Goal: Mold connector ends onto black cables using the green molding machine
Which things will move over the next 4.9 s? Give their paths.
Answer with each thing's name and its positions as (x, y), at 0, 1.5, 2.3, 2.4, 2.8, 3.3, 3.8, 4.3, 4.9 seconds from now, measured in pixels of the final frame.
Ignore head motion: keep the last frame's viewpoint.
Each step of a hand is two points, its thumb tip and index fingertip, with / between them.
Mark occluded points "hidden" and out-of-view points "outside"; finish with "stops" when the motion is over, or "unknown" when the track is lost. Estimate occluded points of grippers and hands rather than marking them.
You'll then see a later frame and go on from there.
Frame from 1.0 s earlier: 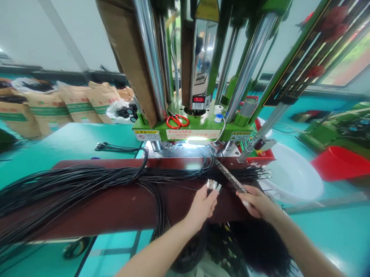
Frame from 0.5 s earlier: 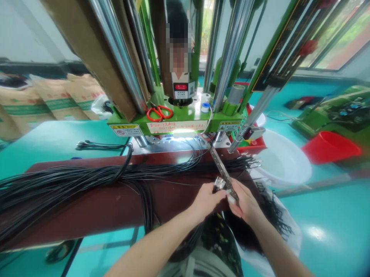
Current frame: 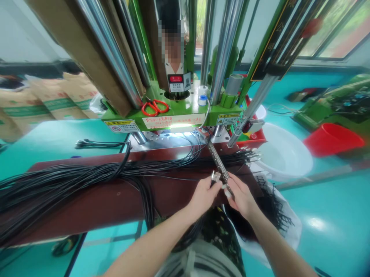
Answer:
metal connector holder bar: (220, 167) (217, 170) (215, 172) (215, 171) (214, 172) (213, 173) (231, 185) (222, 184) (222, 183)
bunch of black cables: (215, 185) (210, 189) (205, 191) (205, 191) (206, 192) (206, 193) (217, 201) (213, 201) (214, 200)
left hand: (220, 179)/(218, 185) (218, 176)/(214, 183) (197, 169)/(195, 175) (202, 170)/(199, 176) (211, 173)/(204, 180) (212, 174)/(204, 180) (208, 171)/(207, 177) (215, 178)/(208, 184) (200, 167)/(199, 177)
right hand: (227, 178)/(222, 172) (227, 181)/(221, 172) (225, 182)/(220, 174) (224, 182)/(220, 174) (225, 183)/(219, 175) (224, 186)/(218, 176) (241, 203)/(237, 193) (236, 201)/(230, 189) (236, 200)/(230, 190)

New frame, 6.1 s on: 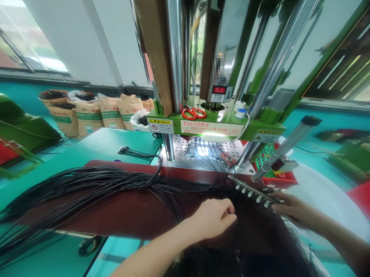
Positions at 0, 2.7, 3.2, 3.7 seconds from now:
metal connector holder bar: (252, 190) (220, 168) stops
bunch of black cables: (245, 202) (219, 177) (219, 177) hidden
bunch of black cables: (208, 154) (215, 161) (217, 158) (216, 164)
left hand: (234, 217)/(234, 215) (211, 154)/(212, 151) (216, 149)/(220, 150) (225, 166)/(227, 171)

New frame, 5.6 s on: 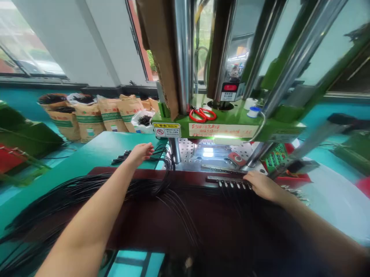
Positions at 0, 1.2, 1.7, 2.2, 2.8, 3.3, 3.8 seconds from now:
bunch of black cables: (231, 192) (221, 166) (222, 163) (220, 164) (219, 166) stops
left hand: (154, 144)/(155, 148) (221, 160)/(222, 163) (219, 157)/(220, 160) (205, 150)/(203, 145) (213, 151)/(210, 148) (215, 149)/(213, 147) (215, 149)/(215, 149)

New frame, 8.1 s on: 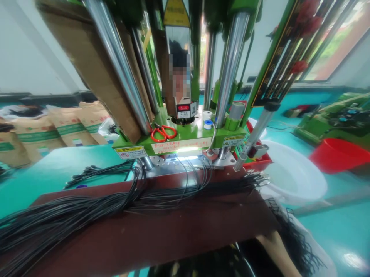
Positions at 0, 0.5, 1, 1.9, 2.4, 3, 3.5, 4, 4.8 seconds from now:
bunch of black cables: hidden hidden hidden (242, 185) (264, 205) (250, 232) (281, 198) (290, 208) (270, 220)
right hand: (253, 227)/(253, 215) (253, 227)/(252, 215) (256, 229)/(254, 220) (286, 230)/(286, 209) (285, 197)/(269, 183) (239, 230)/(228, 221) (284, 201)/(284, 202) (303, 194)/(302, 196) (269, 201)/(251, 187)

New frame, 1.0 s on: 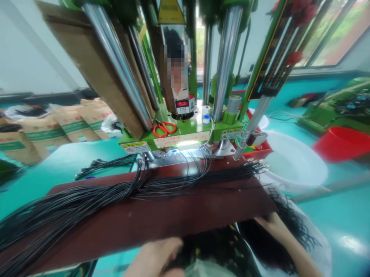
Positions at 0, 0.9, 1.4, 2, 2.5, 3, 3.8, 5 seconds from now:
bunch of black cables: hidden (241, 172) (262, 188) (247, 212) (278, 181) (287, 190) (266, 201) (218, 187)
left hand: (178, 267)/(180, 243) (223, 175)/(225, 174) (227, 204)/(231, 205) (247, 218)/(251, 228) (277, 188)/(278, 195) (288, 193)/(285, 202) (275, 201)/(269, 206) (227, 180)/(223, 186)
right hand: (254, 212)/(253, 205) (283, 212)/(284, 194) (281, 180)/(266, 168) (237, 211)/(227, 203) (281, 183)/(281, 185) (300, 178)/(299, 179) (266, 184)/(249, 172) (238, 182)/(237, 184)

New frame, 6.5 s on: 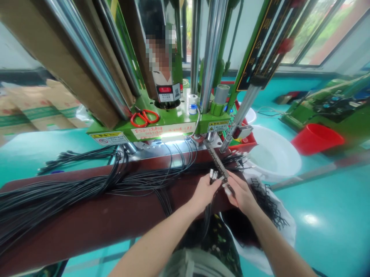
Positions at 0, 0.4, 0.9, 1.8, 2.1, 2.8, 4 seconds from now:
metal connector holder bar: (219, 163) (215, 167) (215, 166) (213, 167) (211, 170) (213, 170) (210, 175)
bunch of black cables: (213, 182) (209, 183) (210, 187) (205, 189) (205, 191) (204, 190) (202, 193)
left hand: (223, 179)/(219, 183) (218, 178)/(214, 184) (217, 175)/(211, 182) (200, 167)/(199, 175) (208, 173)/(204, 179) (191, 168)/(194, 173) (189, 170)/(192, 180)
right hand: (227, 176)/(222, 170) (222, 181)/(218, 172) (225, 178)/(220, 172) (223, 181)/(218, 174) (222, 182)/(216, 175) (224, 181)/(218, 174) (222, 185)/(215, 176)

